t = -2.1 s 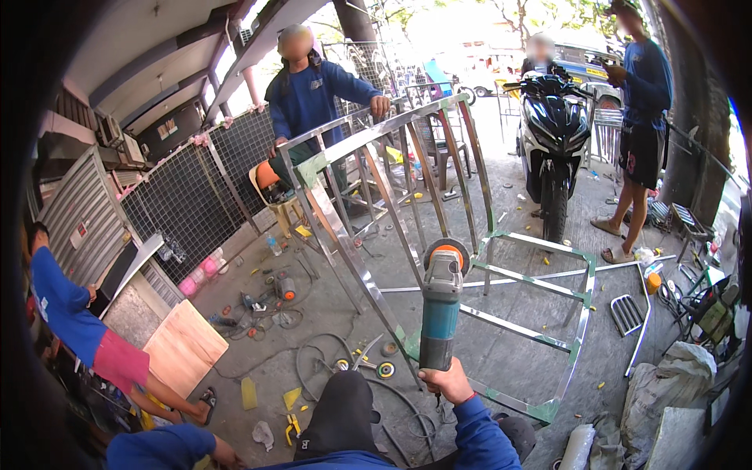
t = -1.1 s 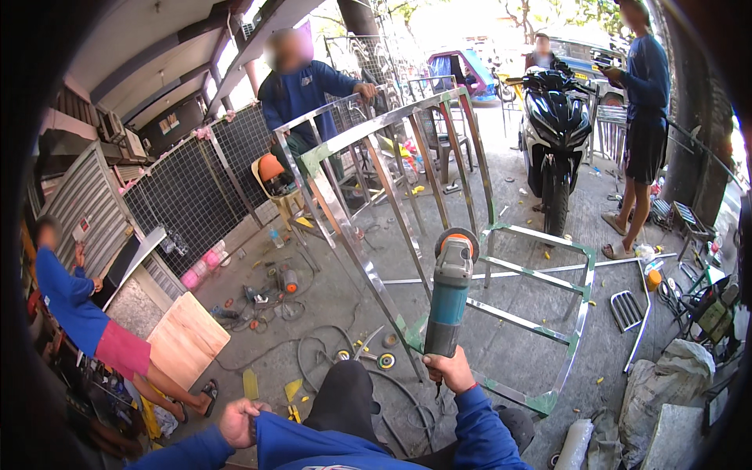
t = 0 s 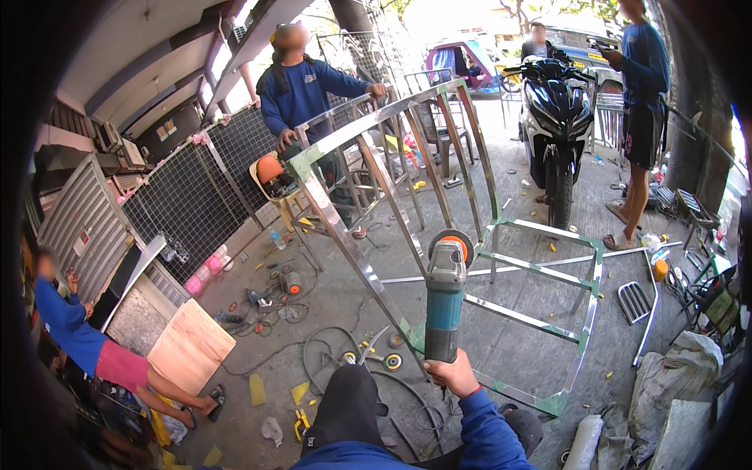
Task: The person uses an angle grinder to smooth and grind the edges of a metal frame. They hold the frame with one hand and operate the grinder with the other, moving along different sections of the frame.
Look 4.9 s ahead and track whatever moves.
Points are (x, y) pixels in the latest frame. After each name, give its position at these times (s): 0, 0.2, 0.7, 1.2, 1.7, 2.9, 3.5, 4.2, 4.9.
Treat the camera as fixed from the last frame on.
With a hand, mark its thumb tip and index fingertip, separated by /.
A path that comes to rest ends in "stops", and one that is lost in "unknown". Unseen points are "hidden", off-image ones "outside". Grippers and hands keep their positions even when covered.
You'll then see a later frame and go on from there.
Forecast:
teal and grey angle grinder: (444, 298) (444, 298) (443, 299) (444, 301) (434, 308) (446, 311) (444, 310) (445, 287) (411, 185)
left hand: outside outside (280, 467)/(277, 465) (383, 374)/(380, 355) (445, 355)/(447, 321) (449, 357)/(457, 330) (446, 358)/(456, 325) (456, 318)/(464, 306) (423, 181)/(431, 187)
right hand: (425, 366)/(433, 362) (425, 365)/(433, 361) (422, 365)/(430, 360) (420, 368)/(427, 362) (409, 377)/(417, 364) (408, 386)/(415, 359) (406, 384)/(412, 366) (441, 364)/(422, 354) (473, 336)/(444, 331)

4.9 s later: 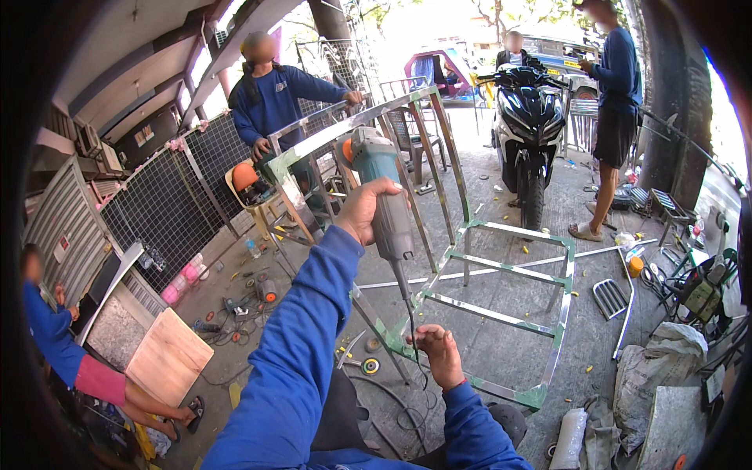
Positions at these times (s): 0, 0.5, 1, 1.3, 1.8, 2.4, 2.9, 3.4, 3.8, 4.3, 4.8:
left hand: (395, 184)/(403, 190) (393, 177)/(401, 183) (393, 177)/(402, 182) (396, 178)/(405, 182) (406, 177)/(410, 181) (409, 179)/(415, 183) (399, 183)/(405, 185) (400, 180)/(404, 185) (398, 176)/(403, 181) stops

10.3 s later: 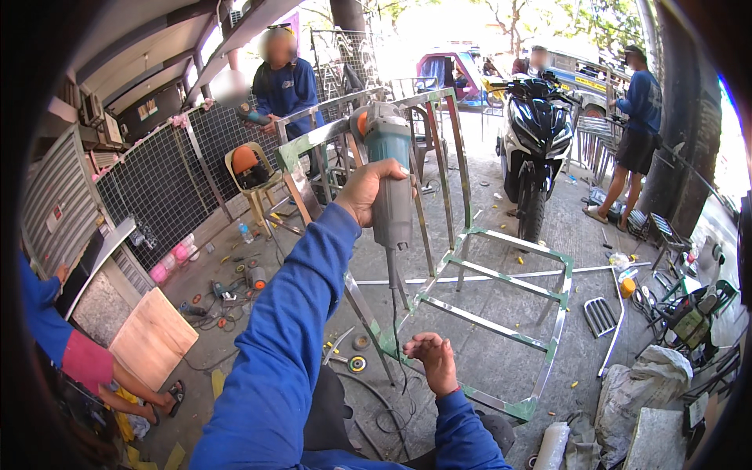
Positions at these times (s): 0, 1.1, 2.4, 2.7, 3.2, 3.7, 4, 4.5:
left hand: (400, 169)/(409, 173) (403, 171)/(408, 175) (415, 176)/(417, 181) (411, 178)/(415, 184) (393, 173)/(401, 178) (395, 171)/(404, 175) (397, 174)/(405, 178) (403, 181)/(408, 185)

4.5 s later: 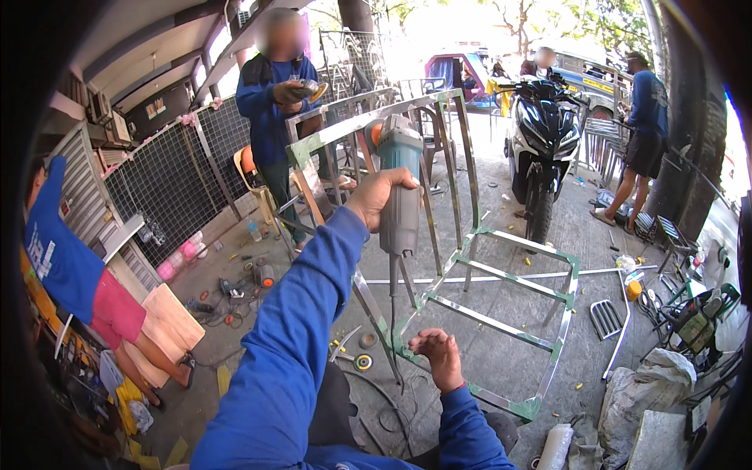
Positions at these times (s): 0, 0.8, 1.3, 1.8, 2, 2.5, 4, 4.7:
teal and grey angle grinder: (399, 182) (405, 180) (401, 183) (411, 189) (398, 174) (397, 171) (291, 318) (298, 330)
left hand: (412, 180)/(417, 184) (421, 171)/(423, 177) (416, 173)/(418, 179) (423, 191)/(426, 195) (410, 170)/(415, 174) (406, 170)/(415, 175) (300, 335)/(307, 303) (294, 321)/(307, 321)

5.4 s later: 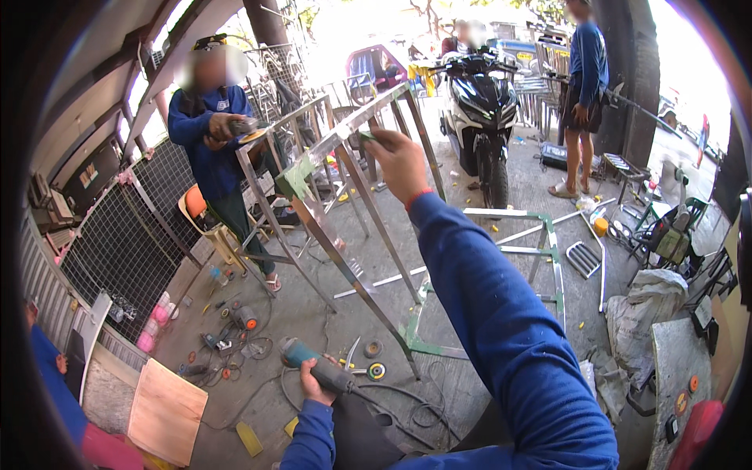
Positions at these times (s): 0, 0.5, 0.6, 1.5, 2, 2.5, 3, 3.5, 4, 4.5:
teal and grey angle grinder: (314, 365) (318, 364) (320, 364) (321, 363) (321, 360) (323, 361) (321, 362) (320, 361) (315, 361) (330, 351)
small green polishing compound block: (363, 136) (353, 131) (343, 136) (347, 146) (349, 145) (337, 150) (343, 129) (352, 159) hidden hidden
left hand: (311, 361)/(323, 357) (312, 356)/(325, 353) (314, 356)/(327, 353) (315, 355)/(329, 352) (317, 354)/(331, 352) (317, 353)/(332, 350) (312, 352)/(325, 350) (309, 351)/(324, 349) (301, 349)/(318, 348) (321, 342)/(334, 340)
right hand: (368, 144)/(371, 135) (355, 136)/(357, 127) (350, 143)/(348, 134) (356, 156)/(350, 146) (356, 152)/(352, 143) (344, 154)/(343, 147) (345, 131)/(347, 125) (359, 166)/(359, 160) (426, 408)/(428, 405) (446, 412)/(448, 414)

